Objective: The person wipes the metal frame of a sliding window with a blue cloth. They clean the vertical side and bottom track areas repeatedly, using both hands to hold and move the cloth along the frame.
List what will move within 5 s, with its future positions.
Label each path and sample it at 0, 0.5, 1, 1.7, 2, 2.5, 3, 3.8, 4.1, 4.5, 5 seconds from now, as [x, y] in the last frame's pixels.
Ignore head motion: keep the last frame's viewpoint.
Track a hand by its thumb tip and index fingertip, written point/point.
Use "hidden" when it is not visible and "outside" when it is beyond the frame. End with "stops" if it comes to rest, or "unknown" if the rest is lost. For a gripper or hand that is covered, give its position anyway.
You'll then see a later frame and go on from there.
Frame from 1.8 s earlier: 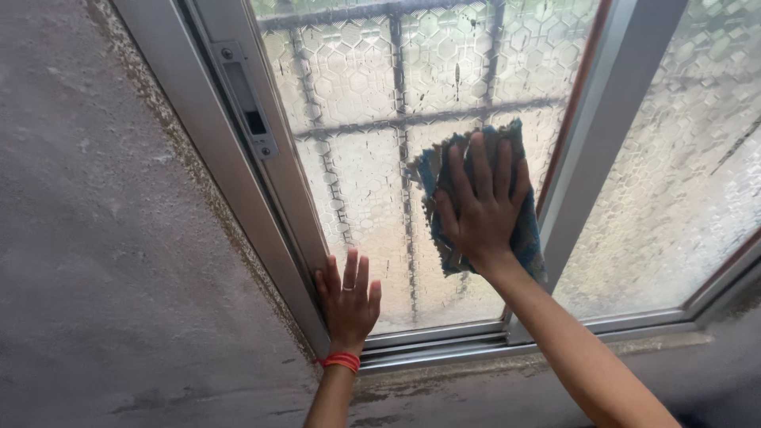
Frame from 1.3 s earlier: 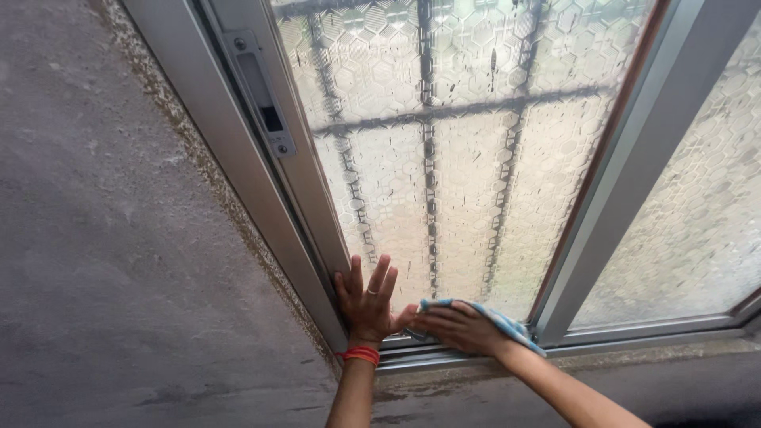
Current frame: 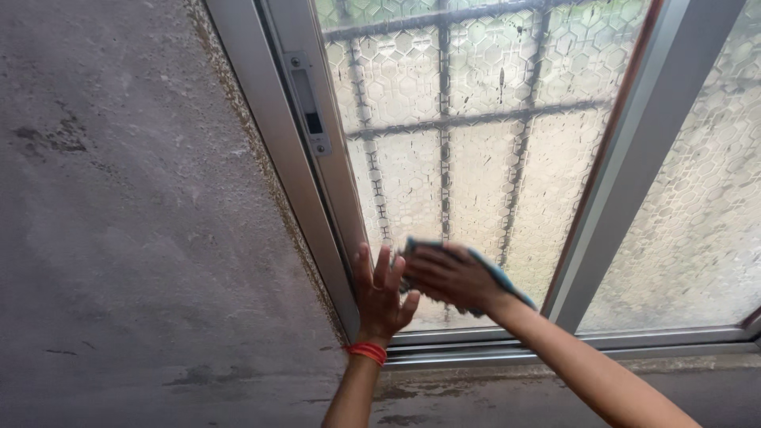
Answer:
blue cloth: [461, 273] [415, 221] [435, 271] [416, 271] [428, 282] [396, 255] [443, 288] [444, 302] [452, 237] [427, 244] [440, 278]
left hand: [413, 287]/[396, 255] [418, 280]/[389, 250] [401, 272]/[371, 241] [390, 273]/[344, 244] [391, 270]/[348, 238] [386, 267]/[347, 238] [386, 265]/[346, 231] [385, 260]/[356, 229] [386, 258]/[358, 226] [390, 260]/[360, 228] [428, 288]/[413, 256]
right hand: [417, 290]/[399, 264] [374, 238]/[358, 208] [394, 287]/[375, 263] [377, 288]/[364, 264] [385, 297]/[371, 271] [364, 267]/[352, 238] [398, 298]/[385, 274] [401, 307]/[390, 285] [411, 238]/[410, 201] [383, 254]/[375, 216] [407, 301]/[386, 276]

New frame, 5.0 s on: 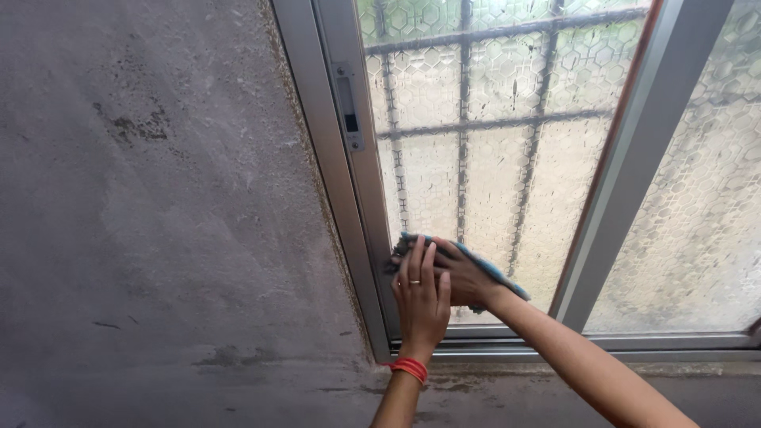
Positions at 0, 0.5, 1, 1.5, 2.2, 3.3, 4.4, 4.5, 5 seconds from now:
blue cloth: [454, 269] [464, 268] [452, 223] [441, 283] [434, 309] [465, 260] [498, 324] [485, 329] [436, 328]
left hand: [444, 275]/[431, 245] [450, 280]/[430, 250] [430, 235]/[412, 210] [424, 296]/[405, 271] [419, 324]/[406, 300] [456, 267]/[447, 240] [474, 326]/[479, 310] [458, 330]/[460, 316] [414, 341]/[415, 324]
right hand: [423, 291]/[404, 266] [468, 292]/[466, 263] [436, 242]/[435, 218] [439, 301]/[421, 276] [443, 331]/[421, 306] [462, 277]/[463, 253] [497, 334]/[498, 317] [481, 336]/[481, 321] [435, 342]/[428, 325]

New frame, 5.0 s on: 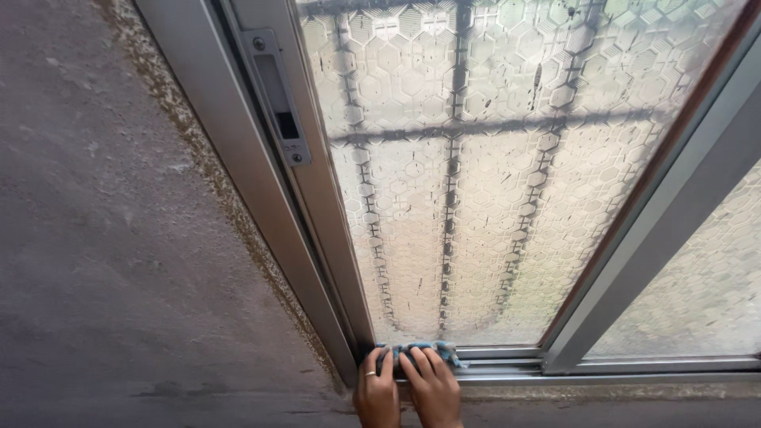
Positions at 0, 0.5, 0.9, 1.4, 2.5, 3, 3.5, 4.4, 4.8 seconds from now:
blue cloth: [414, 355] [490, 360] [454, 366] [430, 368] [484, 367] [484, 366] [420, 377] [511, 376] [431, 377]
left hand: [389, 371]/[390, 350] [477, 371]/[481, 355] [439, 387]/[446, 369] [420, 387]/[428, 371] [464, 387]/[476, 372] [450, 381]/[466, 362] [388, 387]/[398, 371] [490, 383]/[495, 374] [415, 381]/[411, 370]
right hand: [413, 372]/[405, 353] [506, 370]/[501, 351] [466, 379]/[461, 362] [452, 386]/[443, 368] [500, 392]/[489, 366] [498, 372]/[486, 361] [426, 387]/[414, 374] [515, 386]/[508, 368] [432, 398]/[428, 372]

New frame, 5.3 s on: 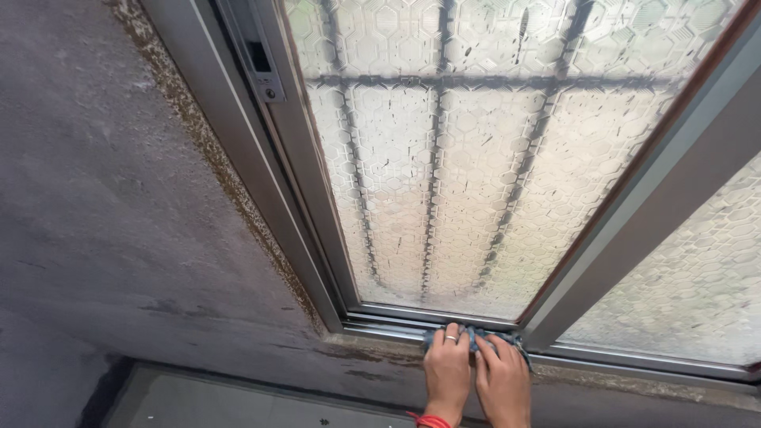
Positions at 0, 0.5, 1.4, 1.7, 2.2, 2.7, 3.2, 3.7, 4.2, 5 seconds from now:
blue cloth: [476, 344] [437, 334] [392, 245] [396, 293] [385, 197] [378, 270] [378, 241] [383, 276] [384, 265] [385, 316]
left hand: [461, 347]/[461, 333] [408, 343]/[411, 320] [398, 255]/[376, 230] [398, 296]/[373, 273] [395, 210]/[364, 177] [389, 281]/[359, 254] [384, 249]/[369, 219] [393, 281]/[369, 252] [386, 276]/[374, 248] [381, 329]/[384, 313]
right hand: [475, 353]/[475, 335] [432, 347]/[432, 326] [403, 265]/[400, 247] [406, 315]/[402, 288] [399, 229]/[410, 201] [391, 301]/[395, 275] [386, 258]/[384, 239] [391, 292]/[382, 269] [384, 286]/[379, 266] [392, 334]/[386, 318]

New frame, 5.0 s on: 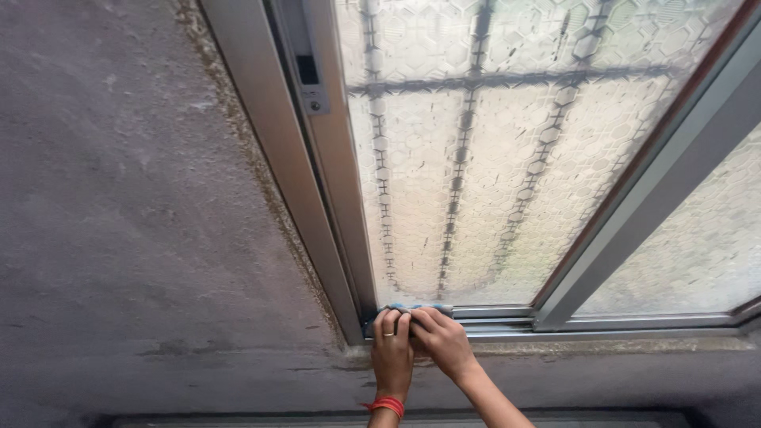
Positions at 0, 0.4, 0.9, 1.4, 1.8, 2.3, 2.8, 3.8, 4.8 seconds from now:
blue cloth: [411, 319] [483, 316] [488, 314] [423, 265] [421, 280] [415, 221] [416, 290] [416, 190] [465, 90]
left hand: [408, 332]/[409, 315] [479, 330]/[486, 313] [468, 334]/[473, 310] [417, 276]/[393, 253] [419, 299]/[392, 275] [404, 238]/[376, 214] [404, 299]/[381, 281] [438, 183]/[391, 139] [503, 90]/[455, 1]
right hand: [422, 335]/[414, 320] [493, 331]/[487, 317] [495, 332]/[489, 313] [419, 280]/[411, 255] [422, 297]/[416, 272] [420, 248]/[422, 215] [424, 304]/[420, 276] [448, 202]/[447, 156] [493, 111]/[514, 38]

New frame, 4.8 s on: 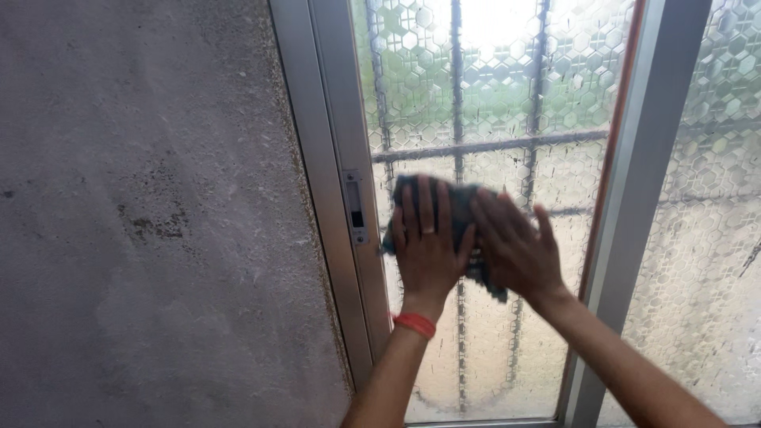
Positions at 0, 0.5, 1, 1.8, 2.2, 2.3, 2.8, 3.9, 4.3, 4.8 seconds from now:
blue cloth: [452, 229] [496, 280] [523, 154] [504, 326] [517, 140] [518, 155] [512, 298] [506, 262] [468, 86] outside
left hand: [475, 229]/[439, 187] [517, 292]/[515, 255] [527, 166]/[535, 123] [504, 340]/[508, 309] [516, 159]/[513, 115] [516, 170]/[512, 127] [510, 309]/[511, 279] [492, 279]/[474, 244] [448, 126]/[411, 78] [526, 34]/outside
right hand: [472, 241]/[476, 202] [509, 299]/[527, 259] [530, 176]/[554, 126] [509, 342]/[518, 309] [520, 167]/[534, 117] [520, 174]/[535, 125] [516, 313]/[530, 285] [513, 256]/[551, 232] [442, 90]/[463, 26] outside

